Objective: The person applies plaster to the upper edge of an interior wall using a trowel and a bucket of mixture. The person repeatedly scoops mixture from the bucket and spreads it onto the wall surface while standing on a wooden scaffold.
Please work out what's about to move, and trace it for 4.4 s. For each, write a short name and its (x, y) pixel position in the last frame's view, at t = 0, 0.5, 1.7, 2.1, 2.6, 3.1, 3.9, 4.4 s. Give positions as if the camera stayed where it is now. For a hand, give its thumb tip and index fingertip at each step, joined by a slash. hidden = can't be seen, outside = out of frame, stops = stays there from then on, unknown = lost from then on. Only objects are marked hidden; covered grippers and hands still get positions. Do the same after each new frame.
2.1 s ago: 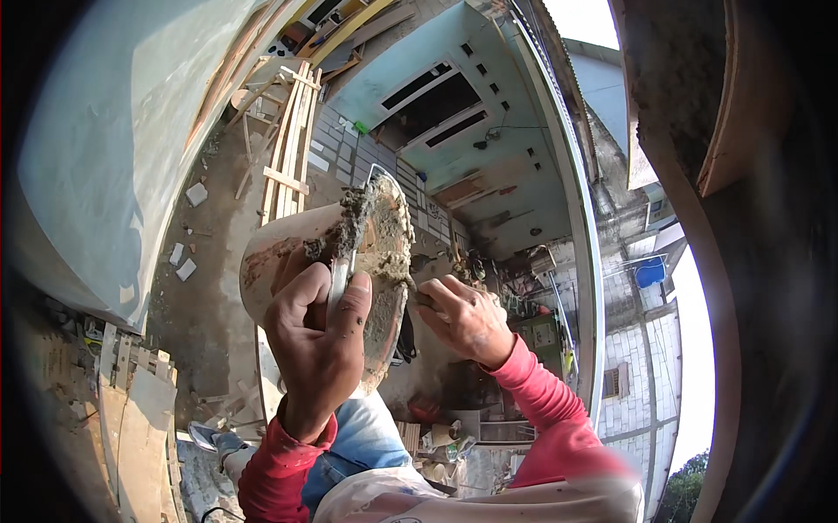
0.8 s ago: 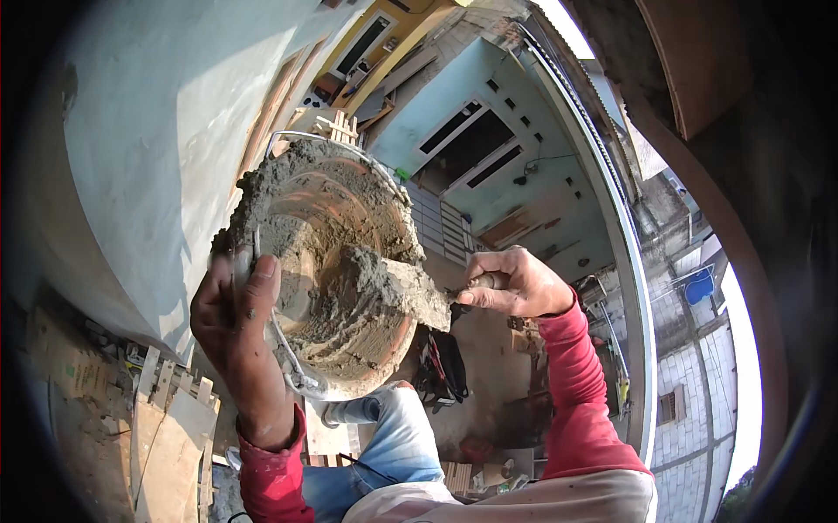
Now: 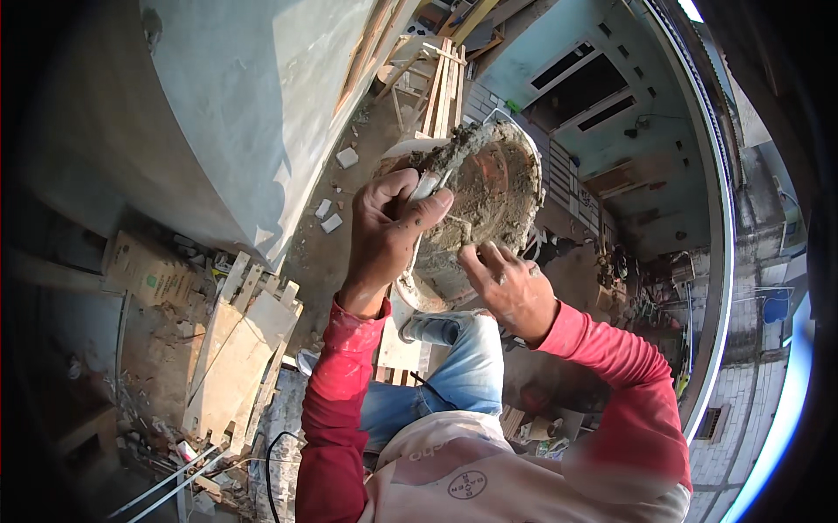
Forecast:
mortar-caked plastic bucket: (461, 209) (423, 212) (276, 114) (232, 161) (276, 136) (278, 154) (221, 176) (226, 161)
wooden-handled steel trowel: (465, 238) (466, 200) (433, 129) (368, 132) (419, 149) (378, 140) (305, 127) (302, 231)
left hand: (447, 193)/(404, 219) (408, 204)/(375, 228) (212, 122)/(220, 161) (190, 171)/(200, 206) (286, 130)/(271, 178) (363, 176)/(346, 203) (198, 184)/(194, 226) (246, 187)/(219, 228)
right hand: (482, 277)/(470, 246) (480, 248)/(474, 212) (458, 133)/(474, 123) (395, 116)/(415, 108) (462, 174)/(467, 160) (388, 241)/(373, 211) (345, 157)/(336, 134) (322, 237)/(331, 225)

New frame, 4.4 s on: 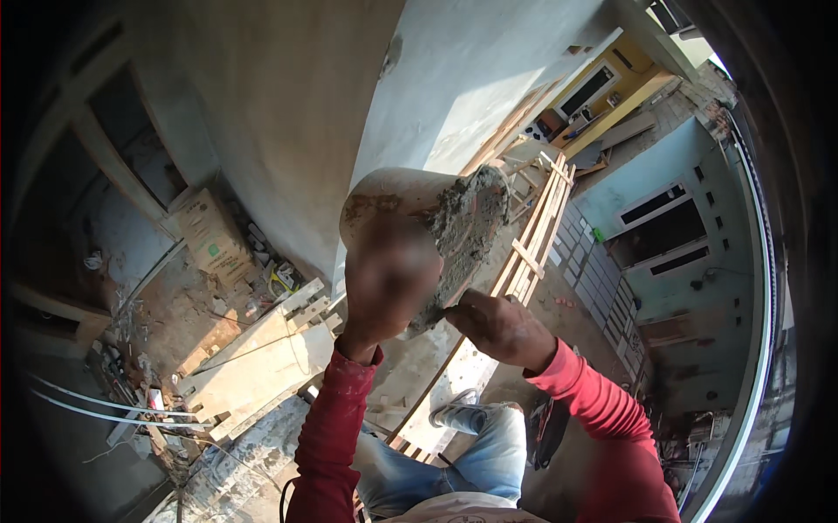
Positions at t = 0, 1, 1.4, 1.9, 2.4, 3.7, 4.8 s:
mortar-caked plastic bucket: (426, 229) (404, 257) (432, 293) (417, 330) (428, 293) (184, 496) (395, 328)
wooden-handled steel trowel: (439, 309) (519, 293) (425, 318) (405, 388) (408, 346) (416, 60) (359, 371)
left hand: (435, 261)/(392, 281) (387, 258)/(357, 290) (440, 307)/(404, 318) (407, 329)/(375, 344) (411, 307)/(365, 298) (145, 492)/(135, 476) (367, 339)/(330, 351)
right hand: (456, 322)/(464, 315) (552, 315)/(552, 311) (423, 356)/(421, 335) (420, 400)/(421, 378) (396, 362)/(403, 370) outside (352, 391)/(349, 402)

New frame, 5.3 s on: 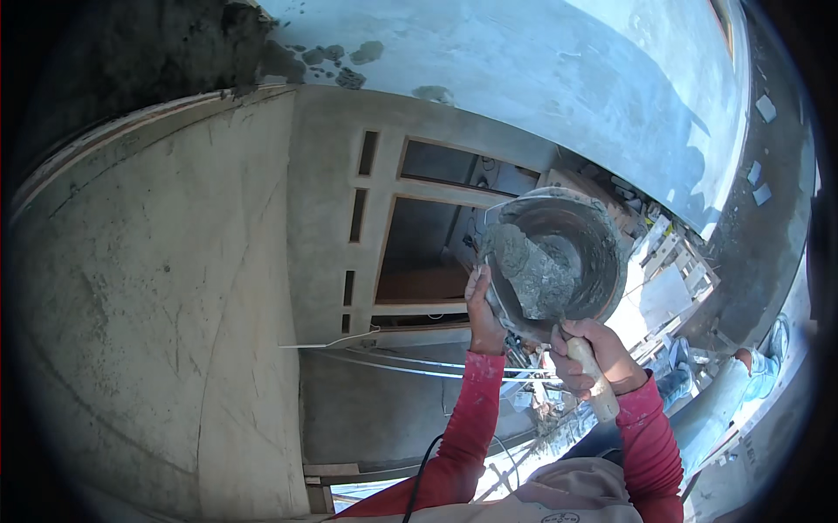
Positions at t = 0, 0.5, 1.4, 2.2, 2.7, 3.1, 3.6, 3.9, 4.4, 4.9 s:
mortar-caked plastic bucket: (550, 261) (474, 410) (600, 281) (654, 269) (658, 303) (658, 324) (653, 322) (634, 303) (637, 307) (643, 309)
wooden-handled steel trowel: (550, 301) (424, 93) (658, 299) (645, 299) (747, 235) (729, 257) (703, 235) (698, 327) (688, 288) (679, 331)
left hand: (485, 269)/(492, 264) (443, 392)/(441, 395) (565, 292)/(537, 306) (597, 236)/(586, 257) (613, 295)/(602, 287) (614, 288)/(608, 301) (619, 295)/(608, 308) (598, 285)/(592, 291) (602, 308)/(608, 289) (593, 322)/(600, 296)
right hand: (567, 319)/(566, 348) (340, 119)/(334, 128) (645, 319)/(648, 344) (640, 344)/(645, 340) (708, 272)/(709, 267) (700, 311)/(709, 288) (691, 280)/(692, 264) (682, 372)/(678, 374) (681, 313)/(681, 352) (679, 364)/(699, 366)

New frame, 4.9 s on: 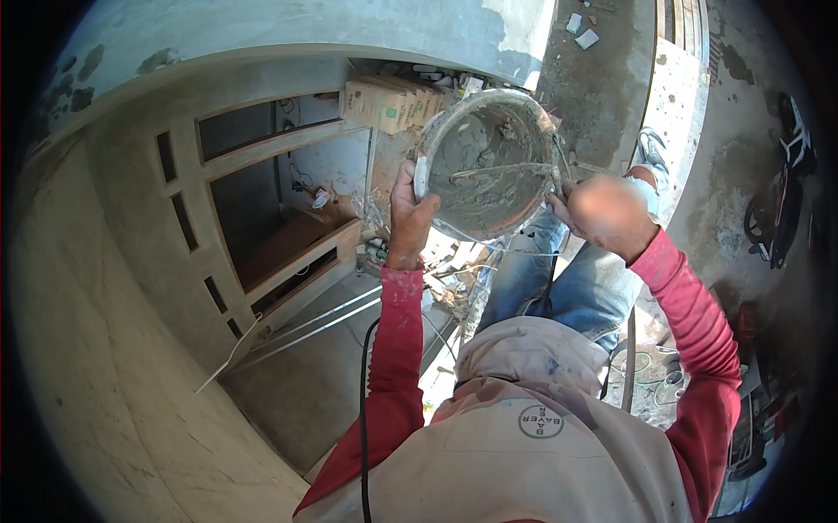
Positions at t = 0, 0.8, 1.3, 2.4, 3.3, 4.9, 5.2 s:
mortar-caked plastic bucket: (487, 163) (482, 162) (490, 165) (495, 133) (583, 135) (478, 175) (464, 161)
wooden-handled steel trowel: (540, 170) (505, 182) (538, 181) (628, 137) (661, 145) (618, 132) (518, 121)
left hand: (437, 198)/(432, 169) (442, 196)/(446, 181) (442, 194)/(430, 188) (448, 167)/(439, 158) (399, 183)/(387, 185) (432, 187)/(440, 179) (437, 155)/(440, 159)
right hand: (557, 203)/(582, 198) (510, 211)/(539, 239) (557, 213)/(567, 199) (581, 172)/(602, 177) (641, 179)/(638, 171) (589, 173)/(605, 178) (563, 161)/(559, 138)

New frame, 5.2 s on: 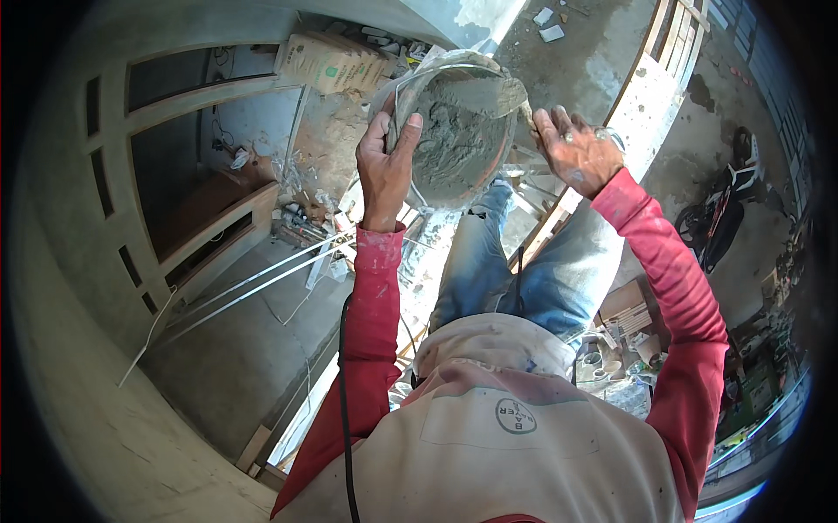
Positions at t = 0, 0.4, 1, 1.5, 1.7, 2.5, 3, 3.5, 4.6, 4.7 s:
mortar-caked plastic bucket: (445, 128) (484, 125) (463, 112) (445, 109) (464, 108) (493, 94) (507, 109) (522, 94) (285, 309) (301, 319)
wooden-handled steel trowel: (508, 97) (523, 96) (595, 85) (568, 135) (505, 187) (506, 142) (527, 107) (512, 147) hidden hidden
left hand: (415, 116)/(414, 122) (453, 116)/(444, 140) (401, 95)/(397, 112) (369, 91)/(371, 78) (400, 94)/(403, 91) (469, 99)/(448, 114) (463, 102)/(424, 131) (473, 100)/(444, 111) (264, 339)/(263, 330) (275, 339)/(271, 330)
right hand: (549, 149)/(549, 124) (516, 153)/(523, 135) (609, 131)/(617, 114) (583, 166)/(584, 168) (521, 206)/(526, 213) (516, 177)/(519, 158) (521, 169)/(526, 150) (518, 163)/(522, 180) unknown

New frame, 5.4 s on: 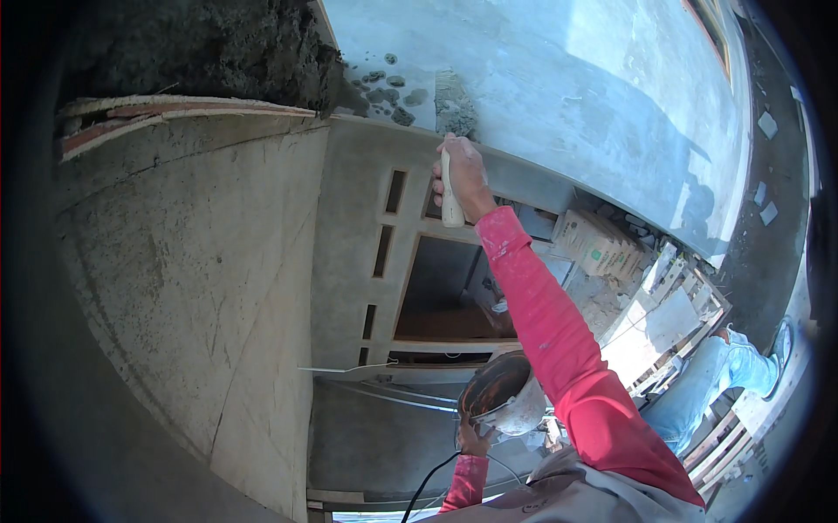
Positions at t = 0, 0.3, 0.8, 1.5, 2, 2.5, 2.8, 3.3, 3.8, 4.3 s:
mortar-caked plastic bucket: (504, 397) (515, 412) (511, 400) (516, 400) (540, 367) (600, 312) (624, 298) (612, 286) (507, 352) (501, 403)
wooden-handled steel trowel: (456, 124) (426, 77) (449, 152) (411, 108) (514, 252) (653, 307) (644, 311) (607, 326) (482, 198) (416, 124)
left hand: (465, 414)/(469, 410) (472, 426)/(477, 422) (477, 418)/(483, 414) (488, 411)/(494, 408) (503, 374)/(510, 366) (560, 329)/(558, 327) (591, 320)/(587, 315) (567, 312)/(565, 313) (473, 375)/(479, 369) (473, 422)/(479, 418)
right hand: (445, 137)/(440, 154) (422, 98)/(419, 112) (438, 172)/(432, 186) (405, 123)/(400, 140) (517, 298)/(524, 291) (649, 345)/(653, 339) (632, 345)/(636, 342) (621, 340)/(616, 352) (472, 252)/(460, 240) (389, 162)/(377, 167)

